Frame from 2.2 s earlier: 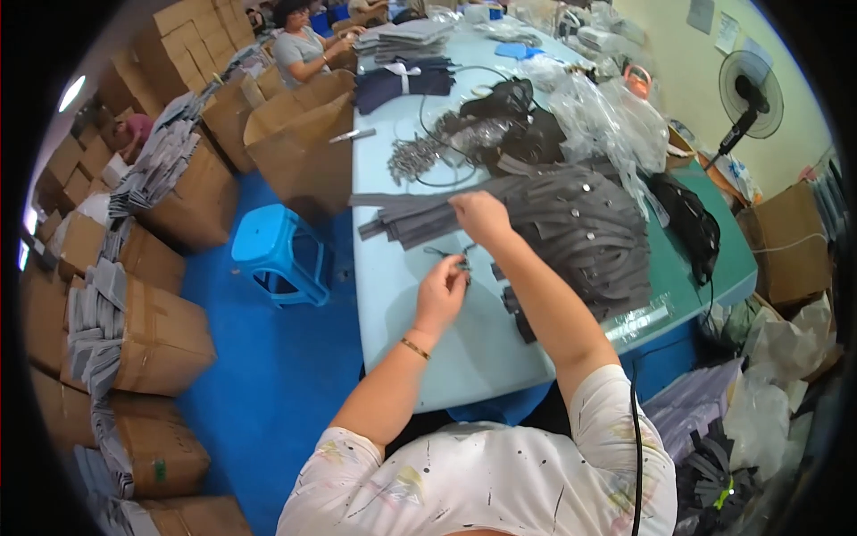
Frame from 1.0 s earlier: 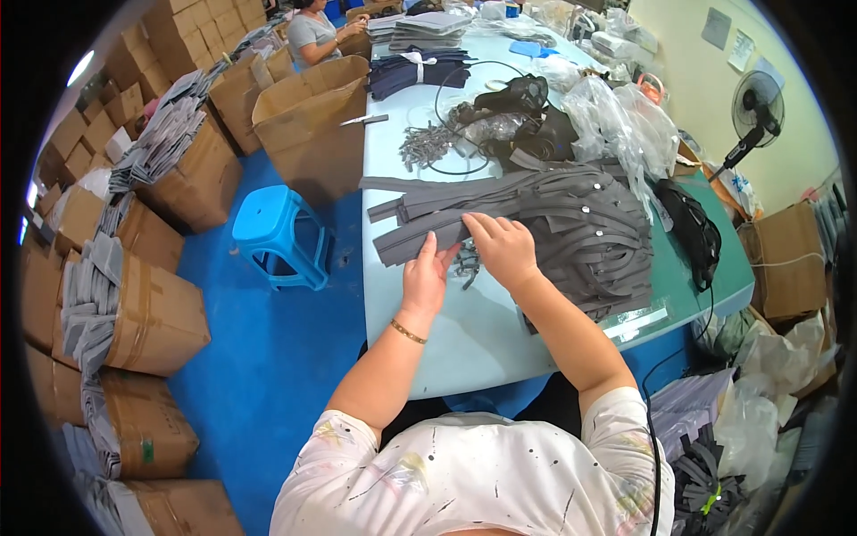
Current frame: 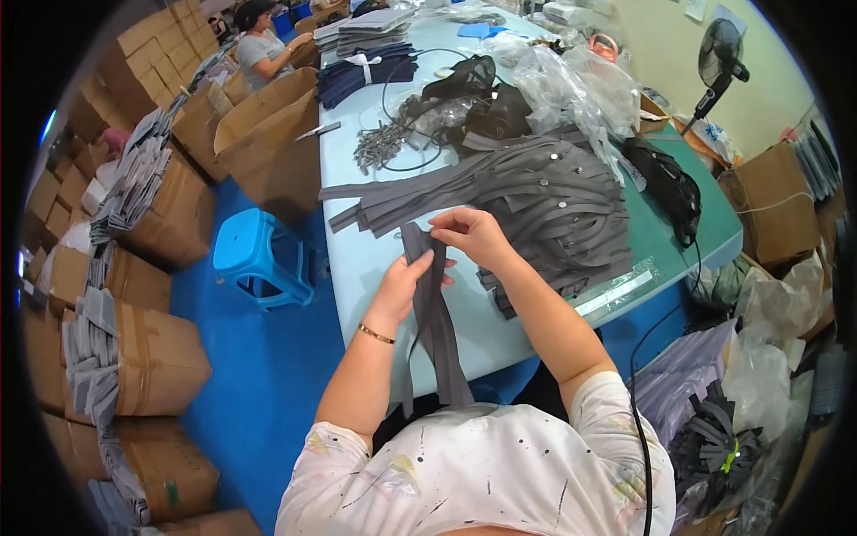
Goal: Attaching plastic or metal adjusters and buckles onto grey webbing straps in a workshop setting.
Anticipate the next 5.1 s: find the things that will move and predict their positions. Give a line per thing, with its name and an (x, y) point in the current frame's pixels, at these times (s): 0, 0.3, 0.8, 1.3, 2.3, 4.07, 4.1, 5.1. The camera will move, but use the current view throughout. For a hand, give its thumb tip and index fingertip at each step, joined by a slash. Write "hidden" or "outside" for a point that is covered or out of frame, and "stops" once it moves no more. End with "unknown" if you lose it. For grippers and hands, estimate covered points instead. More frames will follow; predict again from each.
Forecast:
grey zipper strip: (431, 311) (421, 311) (417, 331) (412, 319) (435, 322) (434, 323) (434, 324) (433, 330)
grey zipper strip: (434, 322) (432, 324) (433, 315) (427, 319) (429, 320) (416, 316) stops
metal zipper slider with pull: hidden hidden hidden (436, 255) (434, 244) (422, 243) (423, 244) (434, 262)
left hand: (431, 255)/(443, 250) (418, 248)/(428, 244) (425, 260)/(423, 250) (389, 242)/(389, 240) (435, 266)/(429, 261) (415, 252)/(411, 240) (415, 252)/(411, 241) (429, 270)/(432, 257)
right hand: (437, 234)/(433, 224) (445, 235)/(442, 220) (432, 242)/(437, 226) (438, 268)/(437, 257) (446, 246)/(440, 240) (432, 249)/(434, 246) (430, 251)/(432, 248) (439, 274)/(442, 271)

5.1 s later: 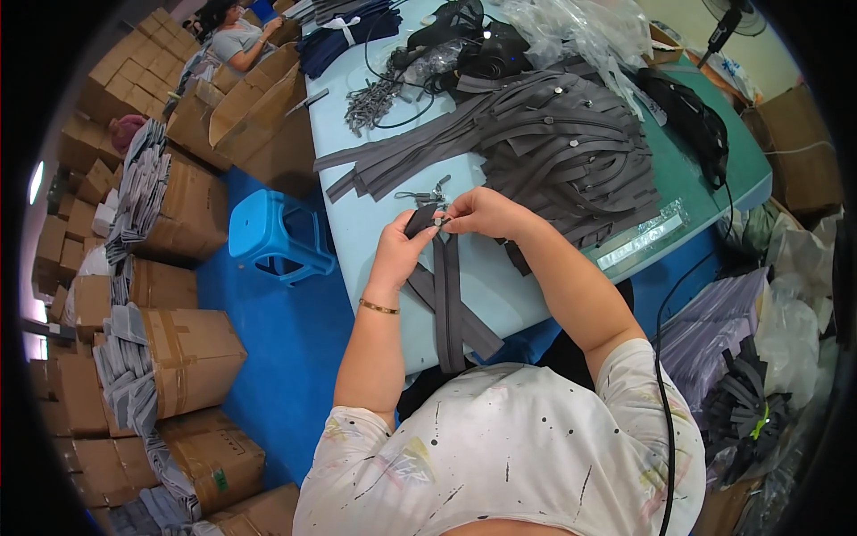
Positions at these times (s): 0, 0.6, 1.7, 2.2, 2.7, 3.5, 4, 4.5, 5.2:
metal zipper slider with pull: (441, 218) (440, 216) (430, 207) stops
left hand: (435, 229)/(438, 214) (432, 226)/(435, 217) (423, 217)/(418, 208) (425, 217)/(421, 213) (432, 216)/(428, 219) (427, 212)/(425, 206) (427, 212)/(425, 209) (435, 216)/(431, 219) (435, 216)/(432, 221)
right hand: (447, 231)/(451, 227) (449, 226)/(449, 224) (439, 211)/(440, 211) (440, 216)/(429, 203) (442, 212)/(433, 201) (441, 214)/(434, 199) (443, 215)/(430, 205) (444, 206)/(432, 192) (443, 212)/(432, 201)

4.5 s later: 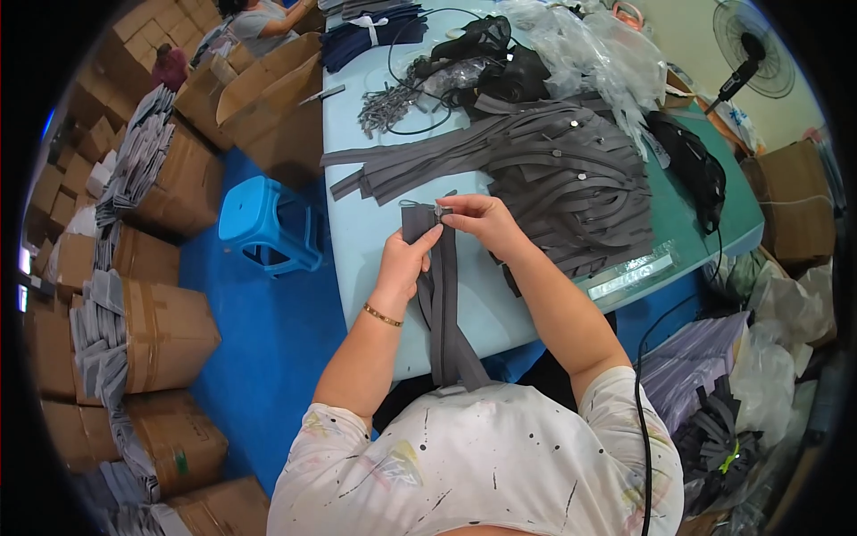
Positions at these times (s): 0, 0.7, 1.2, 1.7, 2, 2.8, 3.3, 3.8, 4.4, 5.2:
grey zipper strip: (445, 297) (443, 299) (440, 299) (439, 299) (439, 298) (436, 299) (437, 298) (438, 297) (436, 300) (447, 268)
grey zipper strip: (426, 297) (427, 300) (424, 298) (424, 298) (423, 298) (424, 302) (422, 298) (423, 295) (421, 303) (437, 314)
left hand: (438, 228)/(433, 230) (438, 228)/(434, 233) (442, 232)/(440, 238) (438, 233)/(438, 236) (439, 234)/(442, 238) (442, 237)/(441, 238) (437, 230)/(438, 232) (446, 232)/(434, 219) (446, 237)/(443, 230) (460, 243)/(458, 238)
right hand: (448, 219)/(439, 204) (446, 225)/(437, 213) (446, 221)/(443, 216) (440, 227)/(443, 221) (444, 226)/(447, 222) (450, 227)/(452, 219) (444, 224)/(444, 214) (449, 220)/(450, 219) (452, 229)/(453, 228) (476, 182)/(478, 187)

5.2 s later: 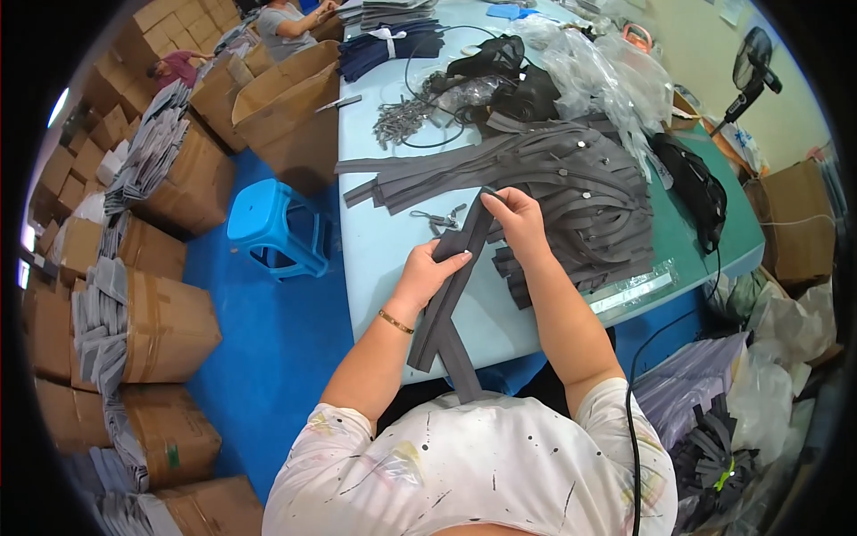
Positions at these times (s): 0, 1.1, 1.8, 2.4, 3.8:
grey zipper strip: (453, 279) (495, 245) (566, 189) hidden hidden
grey zipper strip: (441, 323) (450, 325) (456, 311) (446, 312) (429, 313)
left hand: (467, 255)/(464, 251) (485, 267)/(482, 262) (466, 233)/(478, 229) (445, 228)/(462, 235) (439, 228)/(442, 231)
right hand: (484, 198)/(486, 203) (503, 216)/(513, 212) (634, 132)/(640, 133) (473, 229)/(470, 221) (465, 231)/(463, 224)

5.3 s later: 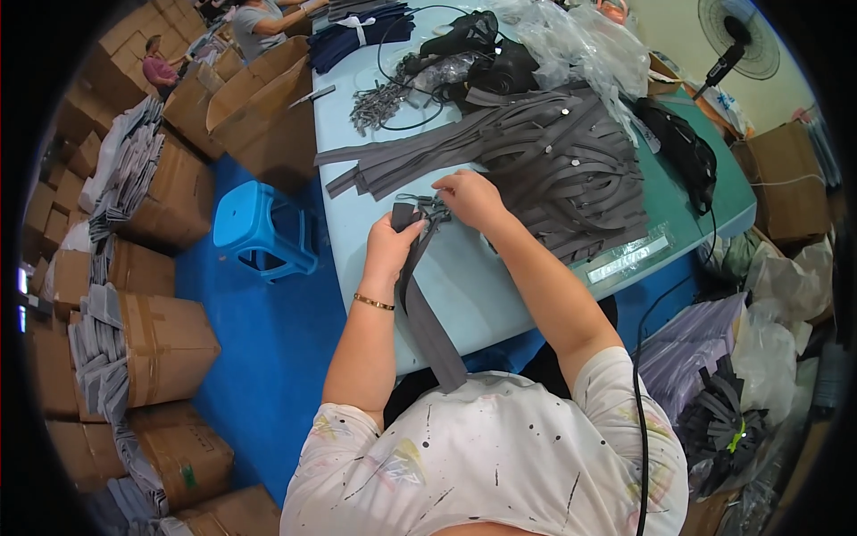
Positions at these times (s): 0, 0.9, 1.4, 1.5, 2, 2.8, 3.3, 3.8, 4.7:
metal zipper slider with pull: (439, 198) (419, 207) (422, 206) (422, 206) (422, 207) (419, 202) (415, 197) (419, 207) (422, 205)
left hand: (423, 221)/(419, 215) (423, 216)/(416, 210) (424, 220)/(412, 212) (423, 221)/(411, 213) (425, 221)/(407, 210) (422, 217)/(413, 200) (404, 207)/(397, 196) (414, 213)/(411, 201) (413, 214)/(411, 208)
right hand: (443, 197)/(440, 187) (428, 209)/(424, 207) (430, 205)/(428, 206) (429, 205)/(428, 206) (430, 208)/(431, 207) (427, 199)/(430, 202) (433, 197)/(434, 191) (426, 210)/(428, 213) (430, 211)/(427, 201)

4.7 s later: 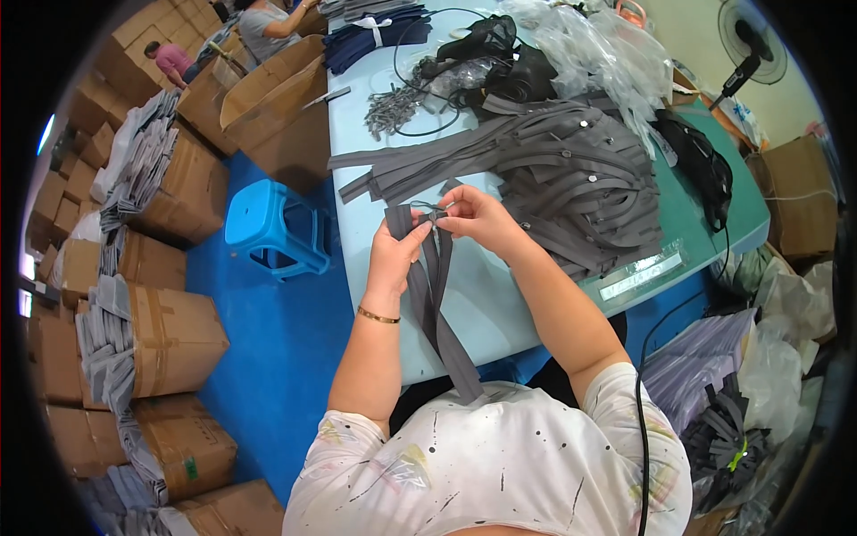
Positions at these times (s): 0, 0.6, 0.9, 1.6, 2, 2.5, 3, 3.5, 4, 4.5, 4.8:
left hand: (426, 224)/(424, 217) (431, 226)/(426, 224) (431, 224)/(428, 225) (434, 229)/(432, 229) (434, 229)/(432, 229) (440, 229)/(445, 230) (440, 227)/(446, 228) (435, 227)/(439, 225) (438, 227)/(441, 228) (437, 224)/(435, 221) (447, 236)/(441, 237)
right hand: (443, 221)/(441, 210) (444, 225)/(433, 212) (445, 222)/(435, 208) (443, 223)/(434, 208) (441, 224)/(433, 211) (443, 217)/(441, 212) (441, 221)/(442, 217) (440, 226)/(440, 215) (441, 221)/(444, 213) (442, 215)/(443, 213) (452, 199)/(452, 200)

